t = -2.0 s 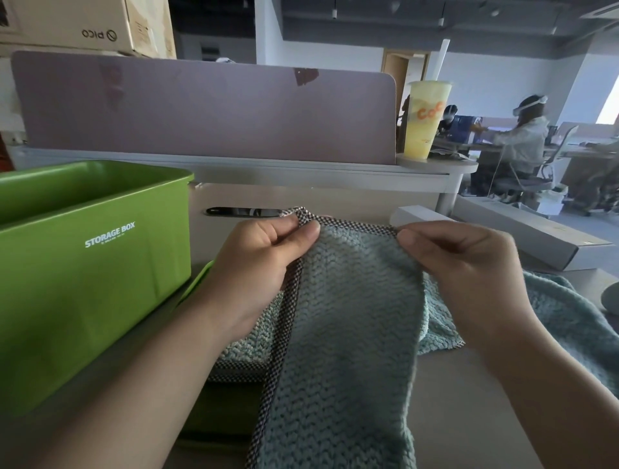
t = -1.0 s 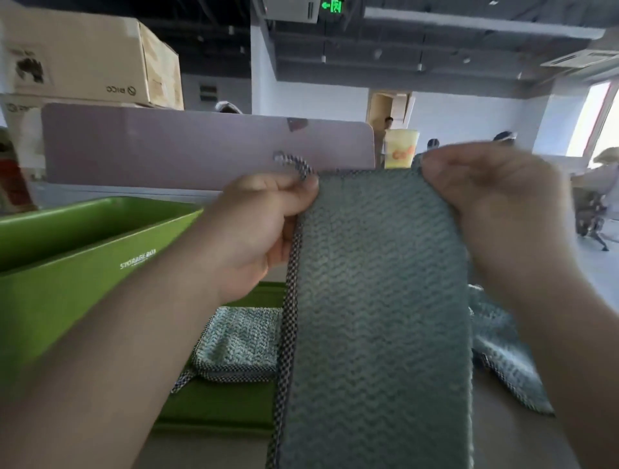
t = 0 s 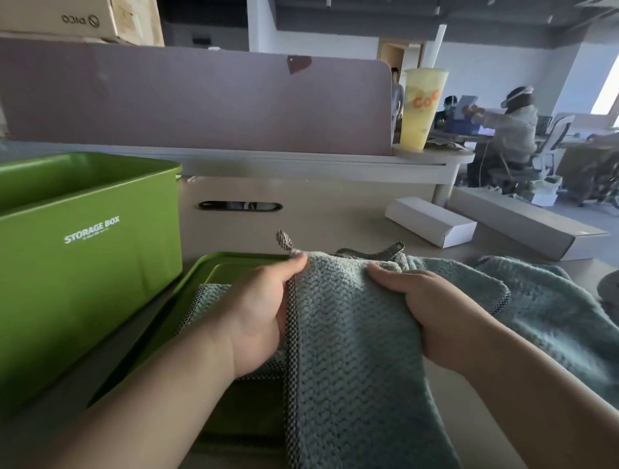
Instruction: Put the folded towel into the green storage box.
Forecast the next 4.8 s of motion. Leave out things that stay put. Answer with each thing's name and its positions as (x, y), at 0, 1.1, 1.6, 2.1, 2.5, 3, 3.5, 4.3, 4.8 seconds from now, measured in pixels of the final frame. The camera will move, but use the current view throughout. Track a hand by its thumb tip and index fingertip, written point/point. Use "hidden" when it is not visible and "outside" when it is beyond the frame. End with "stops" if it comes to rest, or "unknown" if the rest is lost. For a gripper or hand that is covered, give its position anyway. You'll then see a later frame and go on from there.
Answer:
teal towel with checkered trim: (356, 353) (336, 310) (334, 295) (351, 278) (362, 293) (338, 249) (346, 262) (320, 252) (353, 287)
left hand: (312, 257)/(341, 275) (298, 218)/(293, 219) (308, 244)/(297, 210) (326, 219)/(302, 212) (318, 230)/(354, 270) (256, 202)/(315, 228) (315, 242)/(320, 216) (233, 208)/(287, 220) (277, 265)/(320, 232)
right hand: (361, 269)/(349, 282) (396, 234)/(376, 223) (384, 252)/(378, 221) (408, 231)/(403, 224) (394, 249)/(375, 259) (386, 286)/(374, 259) (388, 254)/(385, 213) (371, 286)/(363, 216) (401, 260)/(387, 224)

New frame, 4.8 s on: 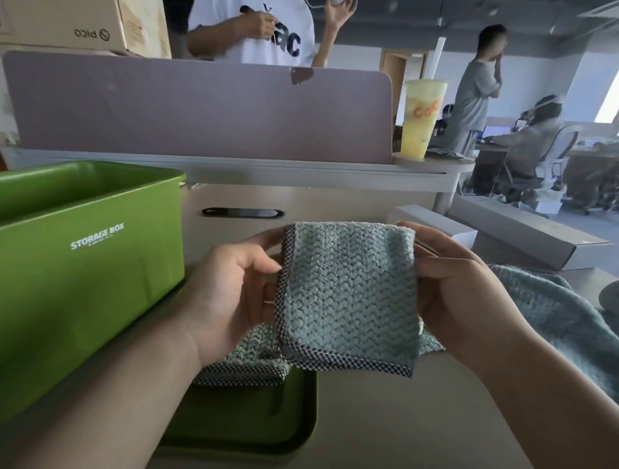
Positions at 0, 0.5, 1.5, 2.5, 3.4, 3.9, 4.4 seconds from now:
teal towel with checkered trim: (350, 295) (346, 301) (338, 301) (238, 276) (226, 315) (221, 321) (233, 324)
left hand: (275, 272)/(318, 240) (288, 243)/(312, 236) (292, 246)/(298, 233) (221, 282)/(235, 277) (214, 307)/(212, 275) (202, 271)/(208, 250) (230, 309)/(237, 280)
right hand: (398, 268)/(384, 233) (392, 252)/(373, 251) (380, 257)/(369, 239) (278, 263)/(271, 263) (262, 318)/(274, 316) (280, 277)/(290, 252) (243, 312)/(250, 280)

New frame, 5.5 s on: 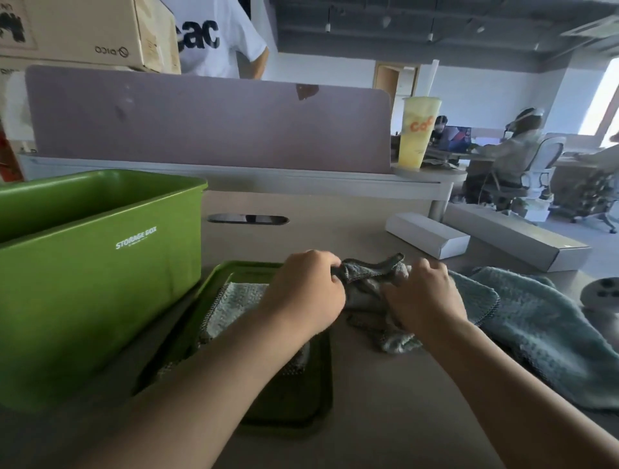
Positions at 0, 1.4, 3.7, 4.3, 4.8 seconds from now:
teal towel with checkered trim: (397, 300) (395, 271) (382, 277) (365, 272) (342, 291)
left hand: (330, 269)/(339, 254) (350, 243)/(364, 267) (307, 236)/(316, 246) (288, 231)/(313, 241) (269, 240)/(265, 241)
right hand: (387, 283)/(411, 277) (426, 255)/(423, 258) (391, 249)/(361, 249) (412, 237)/(384, 234) (410, 254)/(396, 255)

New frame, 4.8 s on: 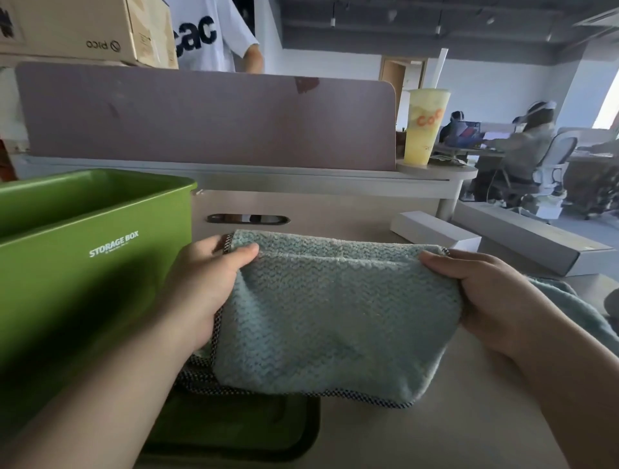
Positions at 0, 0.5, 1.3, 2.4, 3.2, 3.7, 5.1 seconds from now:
teal towel with checkered trim: (334, 314) (334, 297) (349, 261) (351, 287) (346, 328) (373, 344) (357, 338)
left hand: (262, 245)/(258, 246) (253, 225)/(252, 226) (242, 213)/(233, 189) (256, 219)/(263, 249) (323, 262)/(346, 273) (297, 224)/(328, 257) (327, 257)/(332, 258)
right hand: (417, 260)/(401, 261) (440, 244)/(435, 225) (471, 220)/(473, 199) (456, 238)/(441, 253) (341, 311)/(339, 294) (378, 272)/(352, 279) (410, 234)/(387, 246)

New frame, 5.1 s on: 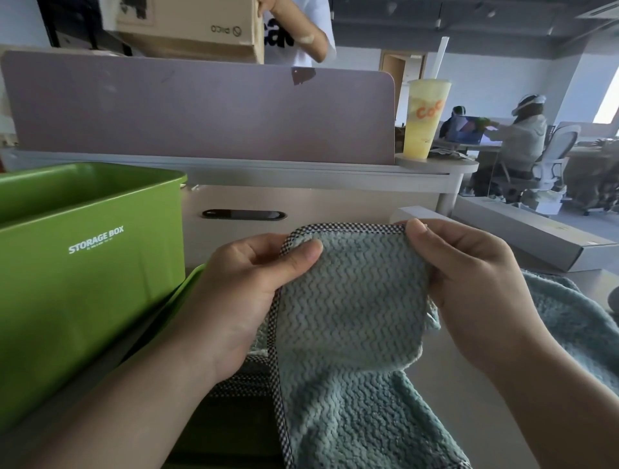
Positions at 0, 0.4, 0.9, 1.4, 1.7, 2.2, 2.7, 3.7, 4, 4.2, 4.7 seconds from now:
teal towel with checkered trim: (353, 338) (360, 334) (365, 349) (347, 349) (354, 342) (343, 326) (343, 282) (347, 271) (363, 298) (367, 301) (362, 288)
left hand: (321, 253)/(327, 254) (342, 273)/(362, 296) (339, 255)/(370, 275) (318, 253)/(343, 281) (338, 274)/(360, 290) (320, 271)/(320, 261) (312, 261)/(310, 209) (316, 229)/(306, 208) (315, 242)/(332, 237) (329, 248)/(359, 262) (338, 311)/(351, 284)
right hand: (409, 228)/(385, 242) (410, 220)/(376, 248) (397, 240)/(369, 258) (384, 242)/(355, 272) (387, 246)/(366, 267) (375, 259)/(357, 251) (385, 255)/(388, 215) (402, 237)/(410, 221) (404, 231)/(393, 240) (403, 235)/(389, 249) (397, 249)/(378, 246)

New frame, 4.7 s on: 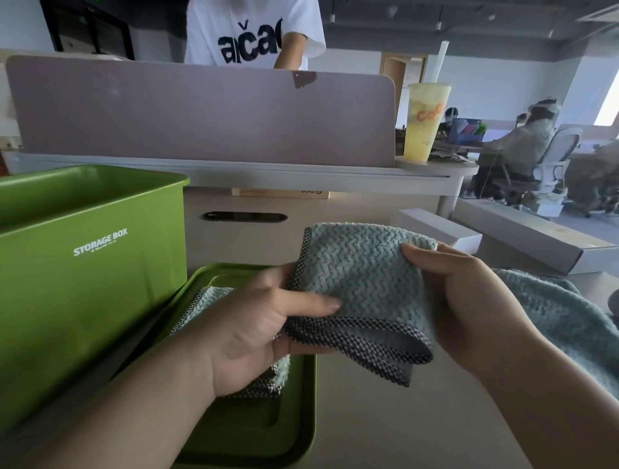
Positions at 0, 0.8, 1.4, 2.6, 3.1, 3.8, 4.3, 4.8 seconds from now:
teal towel with checkered trim: (363, 290) (242, 261) (221, 312) (227, 331) (232, 328) (214, 319) stops
teal towel with checkered trim: (413, 311) (413, 311) (413, 311) (413, 311) (413, 311) (376, 290) (362, 254) (332, 263)
left hand: (339, 313)/(351, 286) (234, 256)/(231, 240) (203, 295)/(195, 274) (229, 305)/(231, 280) (230, 311)/(228, 282) (328, 303)/(347, 298) (339, 264)/(353, 269) (350, 263)/(338, 253)
right hand: (397, 252)/(378, 249) (284, 262)/(276, 266) (275, 310)/(280, 330) (240, 310)/(251, 279) (253, 310)/(276, 297) (361, 298)/(365, 292) (379, 248)/(354, 249) (360, 251)/(344, 262)

